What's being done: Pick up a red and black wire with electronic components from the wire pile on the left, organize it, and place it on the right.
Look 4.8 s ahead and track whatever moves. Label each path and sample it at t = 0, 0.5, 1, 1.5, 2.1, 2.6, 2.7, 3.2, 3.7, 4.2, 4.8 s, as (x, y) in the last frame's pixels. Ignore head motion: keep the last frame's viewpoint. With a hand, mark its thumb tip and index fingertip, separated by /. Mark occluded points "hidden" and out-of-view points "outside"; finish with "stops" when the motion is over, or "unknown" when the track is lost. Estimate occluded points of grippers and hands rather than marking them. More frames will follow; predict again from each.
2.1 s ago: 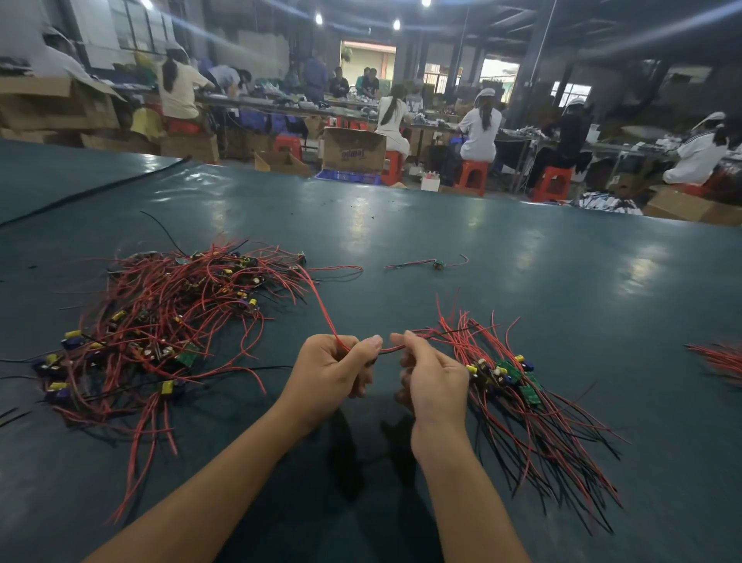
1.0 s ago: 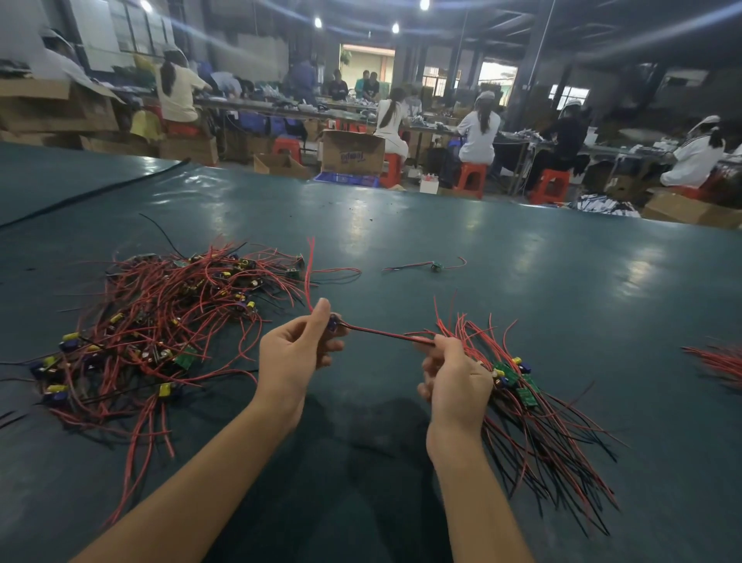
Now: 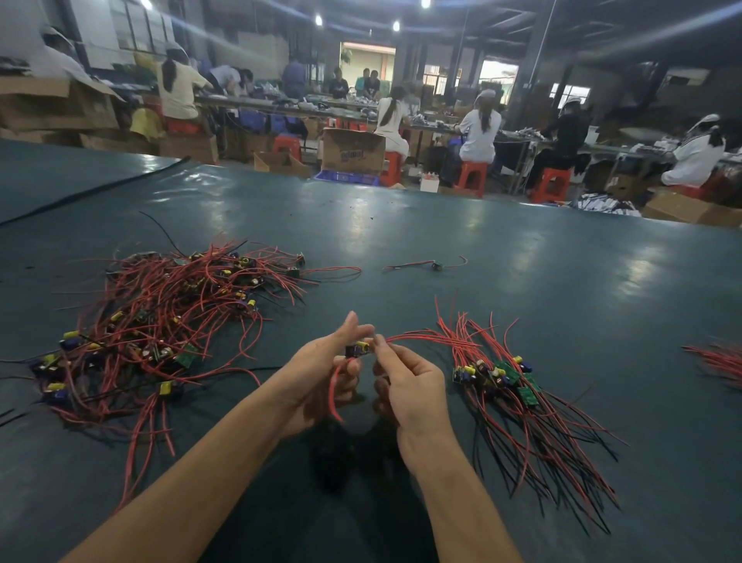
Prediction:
red and black wire with small circuit board: (358, 348) (381, 338) (375, 339) (373, 337) (365, 346) (370, 345) (369, 345) (367, 343) (368, 347) (343, 322) (376, 341)
left hand: (359, 319)/(379, 333) (387, 325)/(392, 345) (376, 320)/(395, 352) (370, 324)/(383, 352) (387, 333)/(383, 372) (378, 326)/(377, 375) (378, 325)/(377, 375) (380, 330)/(386, 376) (383, 330)/(374, 375) (358, 308)/(356, 356) (398, 365)/(366, 349)
right hand: (369, 336)/(361, 345) (395, 328)/(381, 330) (385, 329)/(371, 329) (379, 329)/(364, 336) (381, 335)/(360, 356) (423, 330)/(408, 328) (435, 329)/(420, 330) (430, 325)/(410, 332) (451, 328)/(433, 332) (493, 335)/(475, 339) (381, 316)/(369, 339)

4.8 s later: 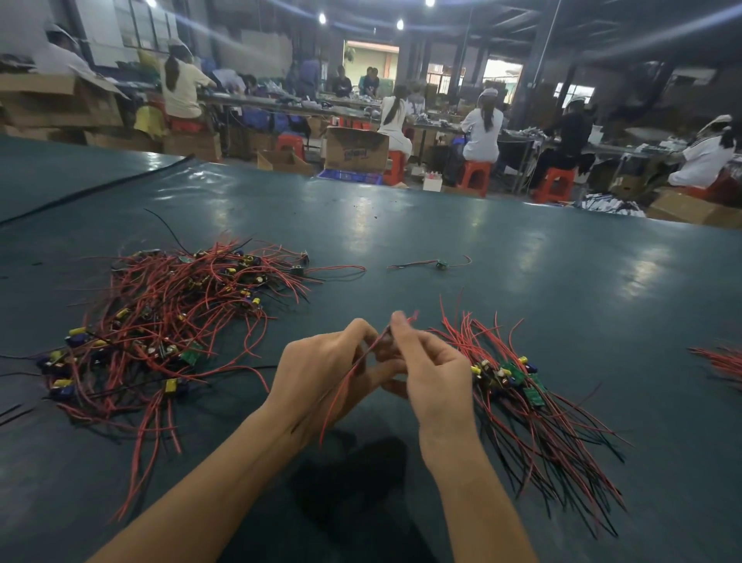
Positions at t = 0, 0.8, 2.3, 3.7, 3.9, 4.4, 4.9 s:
red and black wire with small circuit board: (383, 340) (488, 370) hidden hidden hidden hidden hidden
red and black wire with small circuit board: hidden hidden (367, 328) (381, 344) (378, 347) (367, 340) (364, 340)
left hand: (405, 365)/(371, 348) (310, 340)/(285, 320) (358, 316)/(348, 319) (391, 334)/(393, 364) (386, 333)/(382, 366) (369, 322)/(374, 353) (365, 320)/(373, 353)
right hand: (388, 314)/(376, 338) (470, 363)/(484, 355) (366, 348)/(354, 352) (397, 331)/(381, 339) (389, 332)/(372, 345) (432, 319)/(425, 329) (453, 324)/(451, 313)

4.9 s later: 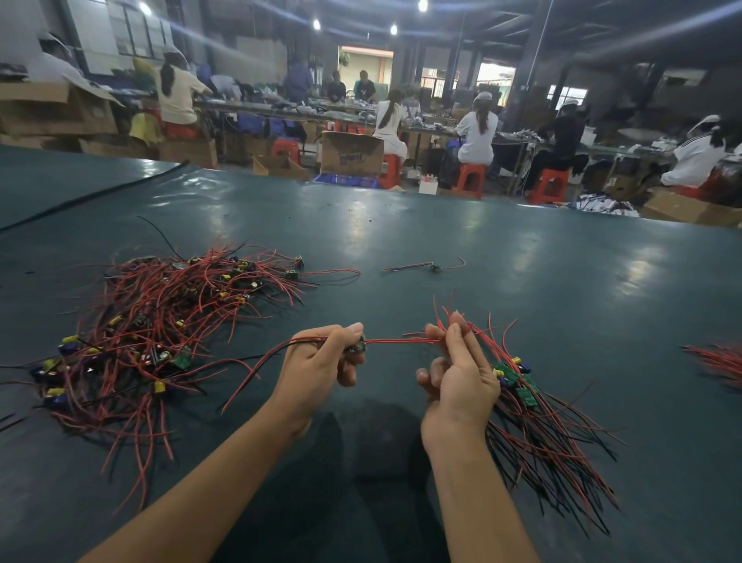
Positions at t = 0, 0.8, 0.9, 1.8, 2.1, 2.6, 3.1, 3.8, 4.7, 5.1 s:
red and black wire with small circuit board: (356, 344) (351, 340) (348, 331) (372, 353) (374, 355) (324, 308) (368, 350) (371, 346) (363, 346) (349, 337)
left hand: (356, 324)/(364, 356) (360, 320)/(361, 348) (357, 315)/(358, 341) (384, 342)/(369, 371) (381, 344)/(368, 376) (314, 298)/(328, 307) (370, 330)/(368, 323) (374, 326)/(377, 365) (362, 329)/(359, 367) (350, 318)/(344, 362)
right hand: (445, 326)/(442, 315) (457, 328)/(444, 321) (455, 321)/(442, 316) (426, 331)/(414, 337) (459, 330)/(446, 337) (431, 323)/(408, 331) (380, 328)/(364, 355) (369, 340)/(361, 346) (451, 333)/(452, 340) (450, 328)/(441, 336)

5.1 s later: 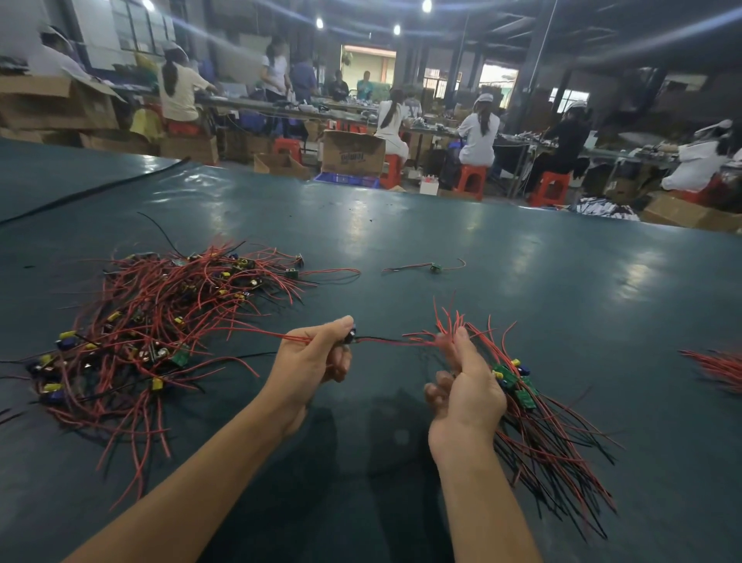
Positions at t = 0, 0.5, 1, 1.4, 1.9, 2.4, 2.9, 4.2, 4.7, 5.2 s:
red and black wire with small circuit board: (349, 337) (367, 352) (352, 339) (384, 342) (478, 368) hidden hidden hidden hidden hidden
red and black wire with small circuit board: hidden hidden hidden hidden hidden hidden (232, 316) (355, 361) (386, 370) (375, 345)
left hand: (350, 318)/(344, 362) (368, 336)/(356, 374) (360, 324)/(341, 365) (363, 318)/(380, 368) (323, 298)/(345, 324) (275, 320)/(252, 288) (266, 331)/(255, 317) (355, 349)/(346, 350) (383, 340)/(396, 385) (366, 338)/(377, 341)
right hand: (451, 330)/(442, 337) (400, 334)/(388, 339) (421, 314)/(388, 337) (402, 329)/(364, 358) (475, 357)/(465, 359) (447, 348)/(428, 347) (440, 345)/(420, 344) (366, 353)/(357, 355) (410, 332)/(397, 327) (390, 334)/(370, 359)

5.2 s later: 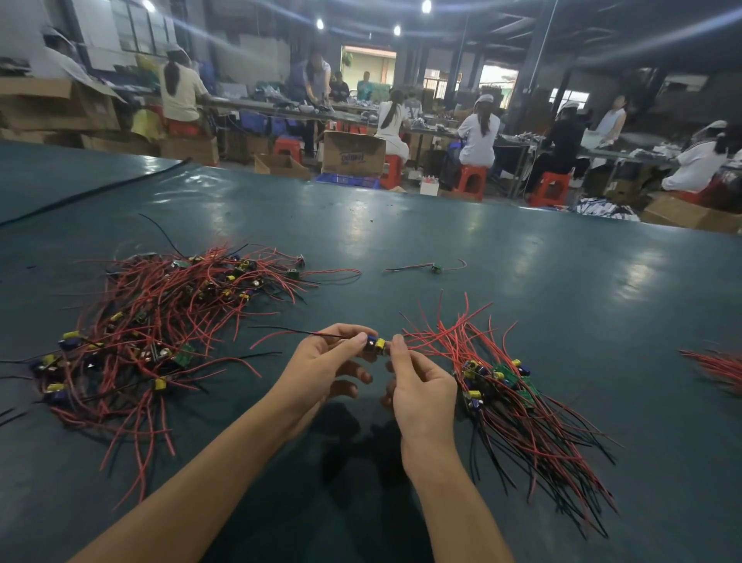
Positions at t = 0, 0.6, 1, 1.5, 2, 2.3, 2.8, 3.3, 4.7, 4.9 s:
red and black wire with small circuit board: (376, 345) (378, 349) (375, 350) (380, 348) (379, 351) (380, 352) (387, 360) (367, 347) (325, 316) (333, 323)
left hand: (366, 338)/(377, 340) (387, 340)/(382, 374) (375, 333)/(388, 361) (381, 335)/(392, 368) (387, 338)/(401, 379) (384, 339)/(389, 393) (400, 350)/(390, 407) (377, 325)/(384, 385) (346, 311)/(340, 325) (363, 327)/(350, 336)
right hand: (390, 334)/(371, 359) (383, 339)/(368, 362) (383, 341)/(364, 357) (384, 337)/(368, 350) (380, 344)/(365, 359) (395, 336)/(385, 343) (461, 333)/(452, 332) (410, 318)/(399, 332) (500, 322)/(442, 320) (446, 321)/(411, 325)

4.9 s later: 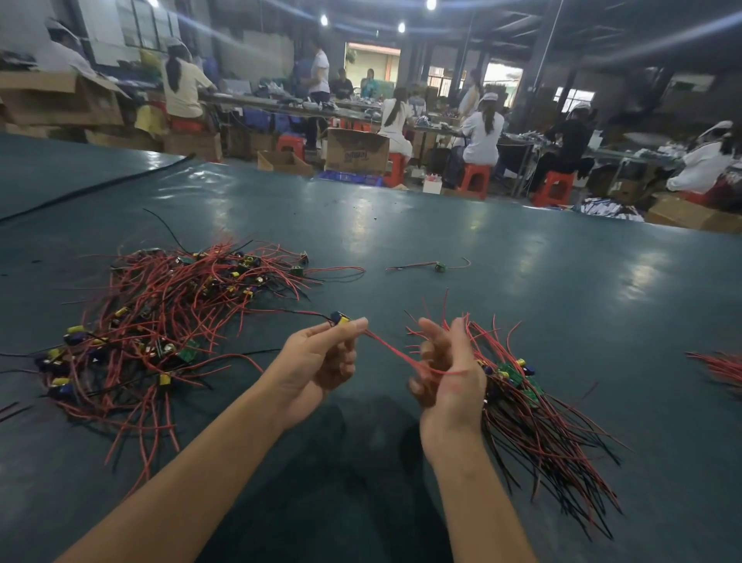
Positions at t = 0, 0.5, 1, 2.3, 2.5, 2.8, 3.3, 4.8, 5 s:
red and black wire with small circuit board: (340, 320) (363, 365) (357, 372) (365, 341) (371, 345) stops
left hand: (369, 325)/(356, 334) (373, 381)/(367, 383) (373, 393)/(370, 405) (366, 312)/(363, 369) (379, 326)/(372, 357) (381, 327)/(382, 365) (377, 327)/(390, 363) (378, 329)/(368, 378) (376, 321)/(370, 380)
right hand: (453, 320)/(417, 324) (356, 348)/(347, 363) (347, 353)/(351, 372) (388, 334)/(393, 324) (383, 330)/(382, 330) (376, 334)/(369, 344) (377, 338)/(366, 340) (469, 315)/(452, 324) (383, 322)/(359, 363)

